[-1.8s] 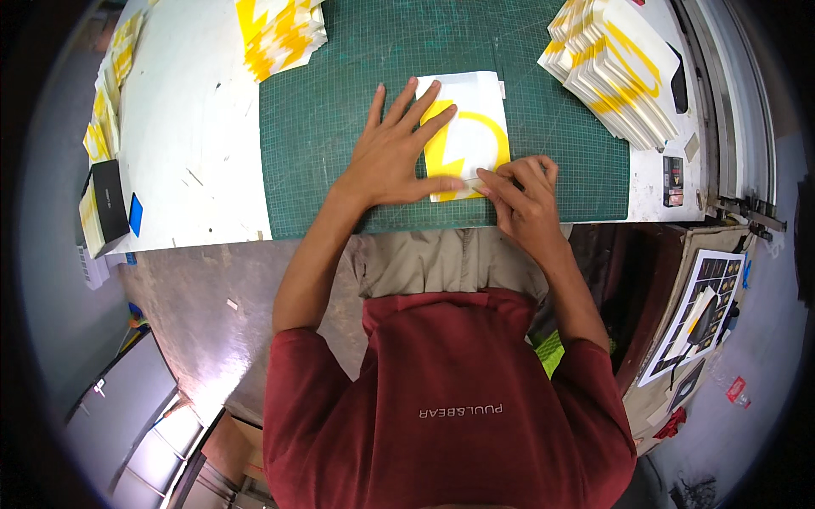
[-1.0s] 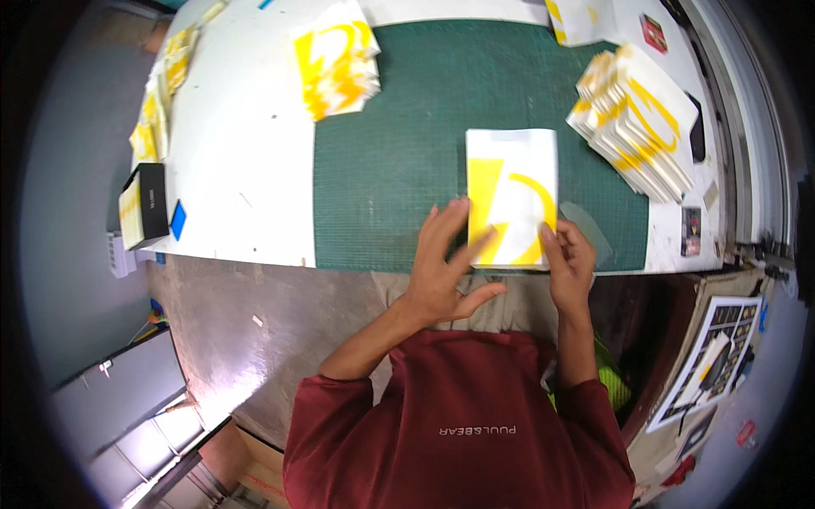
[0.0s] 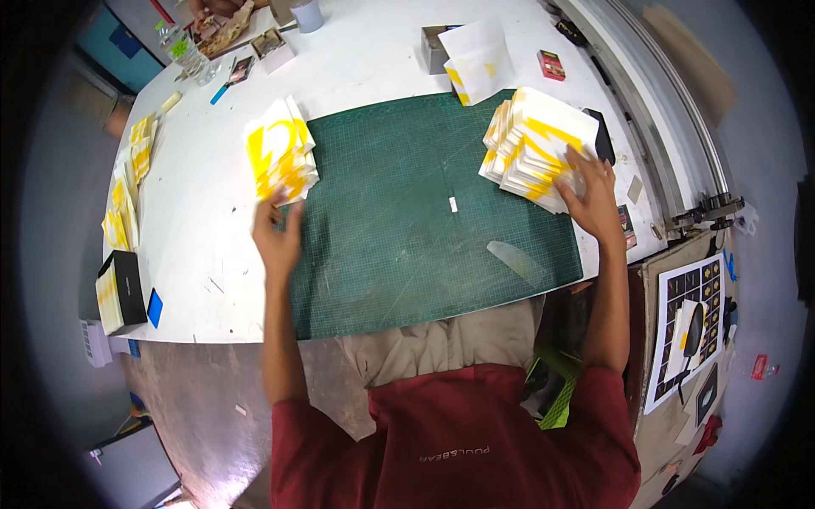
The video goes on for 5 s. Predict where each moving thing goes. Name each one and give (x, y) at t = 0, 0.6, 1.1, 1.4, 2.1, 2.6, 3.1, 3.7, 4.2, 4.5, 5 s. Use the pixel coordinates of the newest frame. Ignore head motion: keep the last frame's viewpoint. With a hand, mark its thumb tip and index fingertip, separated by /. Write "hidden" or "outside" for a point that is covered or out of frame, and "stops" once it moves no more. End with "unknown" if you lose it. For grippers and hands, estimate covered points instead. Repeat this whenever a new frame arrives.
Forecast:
white paper bag with yellow logo: (556, 131) (440, 256) (443, 278) (436, 279) (427, 254) (415, 224) (418, 229) (417, 238) (415, 239) (417, 239) (420, 234)
left hand: (298, 205)/(283, 192) (387, 239)/(408, 237) (375, 254)/(402, 257) (363, 255)/(373, 245) (369, 243)/(383, 227) (396, 258)/(356, 221) (426, 289)/(429, 260) (445, 315)/(435, 272) (448, 313)/(447, 274) (449, 313)/(448, 274) (453, 311)/(441, 267)
right hand: (565, 180)/(568, 155) (474, 284)/(479, 258) (502, 259)/(499, 259) (480, 267)/(459, 261) (469, 295)/(458, 258) (454, 240)/(460, 234) (470, 267)/(476, 247) (465, 294)/(463, 272) (469, 295)/(468, 271) (462, 299)/(461, 271) (465, 295)/(455, 271)

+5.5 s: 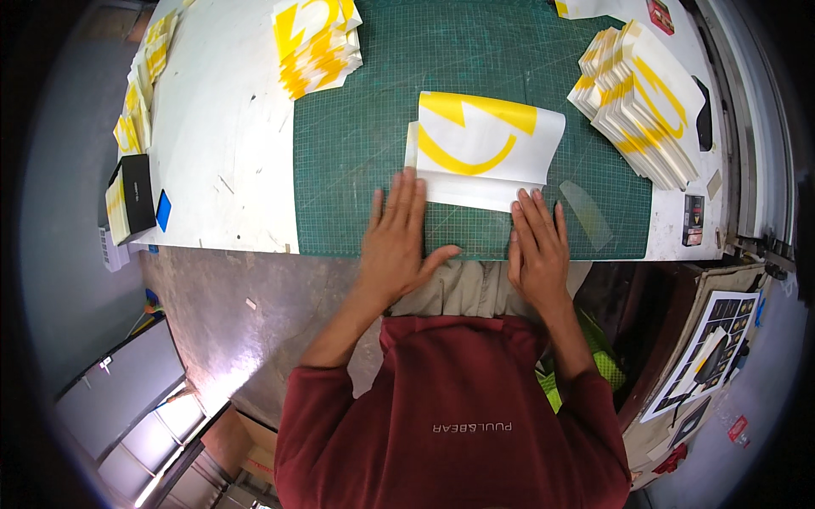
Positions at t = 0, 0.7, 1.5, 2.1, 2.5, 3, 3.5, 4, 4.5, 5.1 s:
white paper bag with yellow logo: (484, 150) (483, 155) (479, 177) (484, 171) stops
left hand: (456, 247)/(419, 181) (461, 248)/(440, 193) (492, 254)/(489, 216) (481, 219)/(490, 180) stops
right hand: (517, 234)/(515, 205) (490, 239)/(497, 206) (552, 170)/(562, 141) (534, 189)/(559, 159) (501, 199)/(510, 160) (544, 140)/(542, 118) (553, 134)/(559, 139) (553, 125)/(548, 132) (501, 210)/(535, 144) (493, 202)/(502, 154)

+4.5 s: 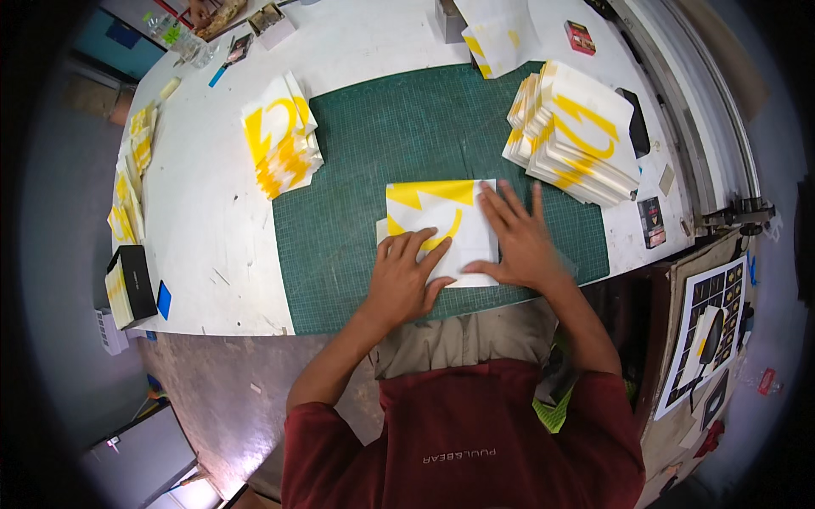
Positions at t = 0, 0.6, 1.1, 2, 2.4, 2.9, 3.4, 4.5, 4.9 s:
white paper bag with yellow logo: (442, 233) (441, 235) (443, 233) (445, 232) (438, 230) (435, 235) (435, 255) stops
left hand: (449, 279)/(449, 241) (449, 280)/(447, 242) (421, 289)/(421, 208) (418, 291)/(413, 193) (423, 285)/(412, 198) (418, 270)/(428, 249) (414, 293)/(426, 273) (433, 313)/(427, 288) (431, 313)/(428, 286)
right hand: (464, 269)/(483, 203) (455, 263)/(454, 221) (466, 290)/(470, 202) (421, 251)/(436, 198) (472, 260)/(468, 215) (468, 267)/(453, 248) (471, 292)/(458, 274) (460, 310)/(457, 288) (461, 309)/(458, 288)

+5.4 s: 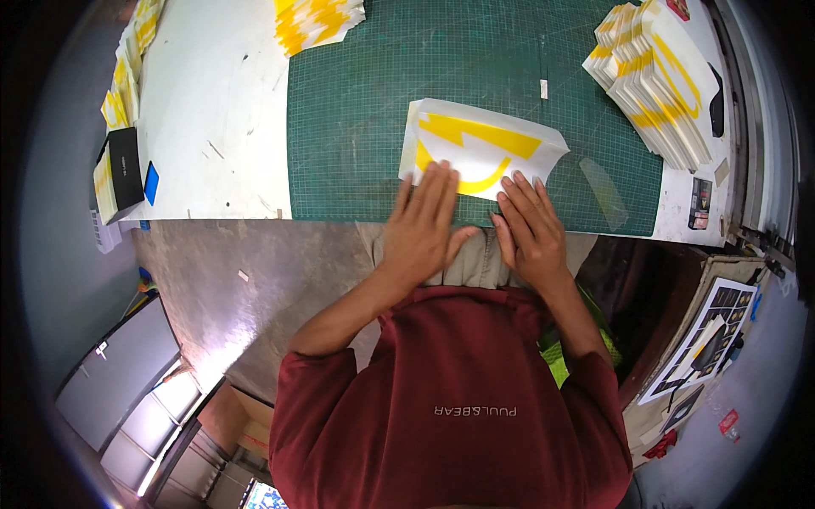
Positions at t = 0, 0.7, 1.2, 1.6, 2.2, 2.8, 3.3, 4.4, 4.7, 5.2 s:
white paper bag with yellow logo: (481, 150) (480, 153) (477, 152) (482, 152) (483, 157) (477, 157) (505, 142) stops
translucent plastic creasing tool: (604, 193) (604, 193) (604, 193) (604, 193) (604, 192) (554, 129) (495, 156) (496, 133) (521, 213) (509, 233)
left hand: (476, 231)/(453, 174) (497, 227)/(486, 173) (501, 216)/(495, 178) (483, 179)/(459, 104) (499, 192)/(455, 118) (499, 193)/(468, 127) (469, 126)/(467, 115) (474, 194)/(466, 89) (469, 185)/(476, 114) (490, 179)/(491, 122)
right hand: (497, 220)/(500, 197) (523, 218)/(538, 192) (495, 131)/(495, 119) (461, 155)/(478, 108) (600, 206)/(620, 208) (552, 150)/(557, 136) (520, 179)/(512, 159) (519, 159)/(504, 139) (526, 241)/(523, 222) (517, 255)/(507, 237)

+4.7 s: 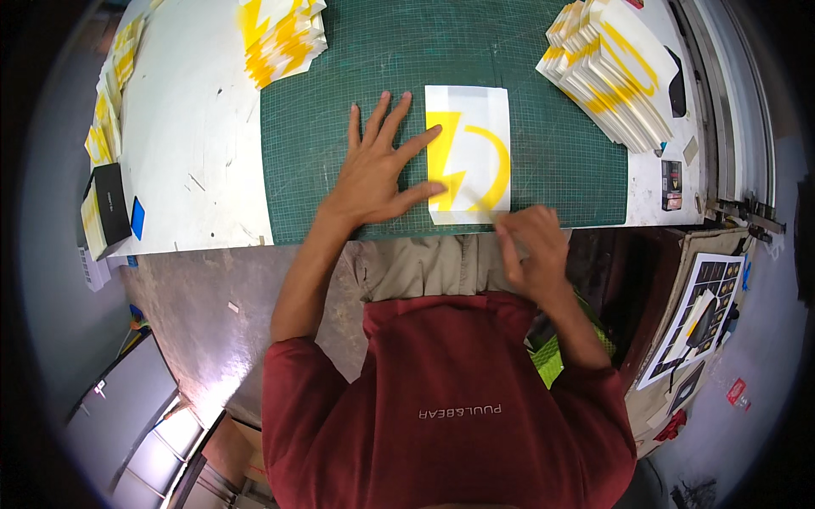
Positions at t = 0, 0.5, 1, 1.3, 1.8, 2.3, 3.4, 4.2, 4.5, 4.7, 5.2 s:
white paper bag with yellow logo: (467, 154) (467, 155) (466, 149) (464, 149) (464, 149) (430, 93) (273, 8) stops
white paper bag with yellow logo: (635, 53) (635, 53) (635, 53) (635, 53) (635, 53) (635, 53) (638, 56) (482, 167) (479, 175) (472, 182) (458, 183)
translucent plastic creasing tool: (490, 218) (482, 238) (467, 199) (473, 194) (561, 176) (569, 183) stops
left hand: (438, 196)/(438, 129) (458, 189)/(454, 134) (459, 190)/(452, 132) (456, 218)/(458, 134) (460, 230)/(471, 198) (384, 140)/(358, 98) (363, 140)/(358, 129) (398, 138)/(427, 134) (395, 145)/(426, 145) (392, 151)/(428, 155) (413, 167)/(412, 152)
right hand: (498, 244)/(493, 225) (493, 259)/(479, 242) (487, 210)/(472, 189) (491, 208)/(482, 187) (541, 193)/(548, 179) (516, 195)/(517, 163) (634, 111)/(632, 97) (541, 171)/(541, 169) (548, 178)/(537, 172) (540, 175)/(508, 166) (512, 146)/(482, 150)

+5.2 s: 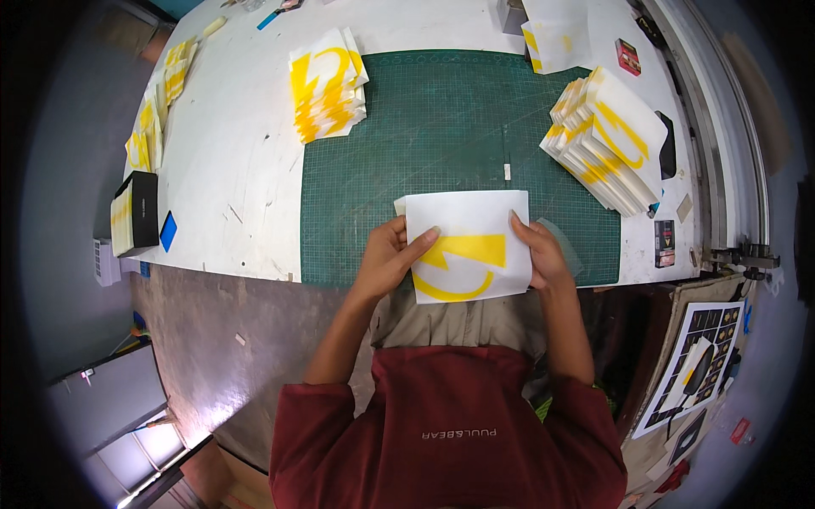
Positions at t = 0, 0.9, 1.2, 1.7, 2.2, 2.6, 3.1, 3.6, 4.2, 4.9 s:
white paper bag with yellow logo: (467, 246) (470, 200) (467, 191) (466, 200) (464, 199) (466, 197) (467, 199) (473, 199) (468, 193) (468, 195)
left hand: (430, 230)/(430, 217) (432, 200)/(427, 170) (436, 235)/(422, 196) (467, 270)/(471, 237) unknown
right hand: (516, 215)/(490, 218) (505, 244)/(508, 226) (500, 214)/(506, 212) (496, 269)/(506, 242) (499, 273)/(511, 244) (495, 272)/(500, 243) (498, 274)/(501, 248) (532, 160)/(534, 139) (486, 225)/(491, 160) (490, 236)/(487, 199)

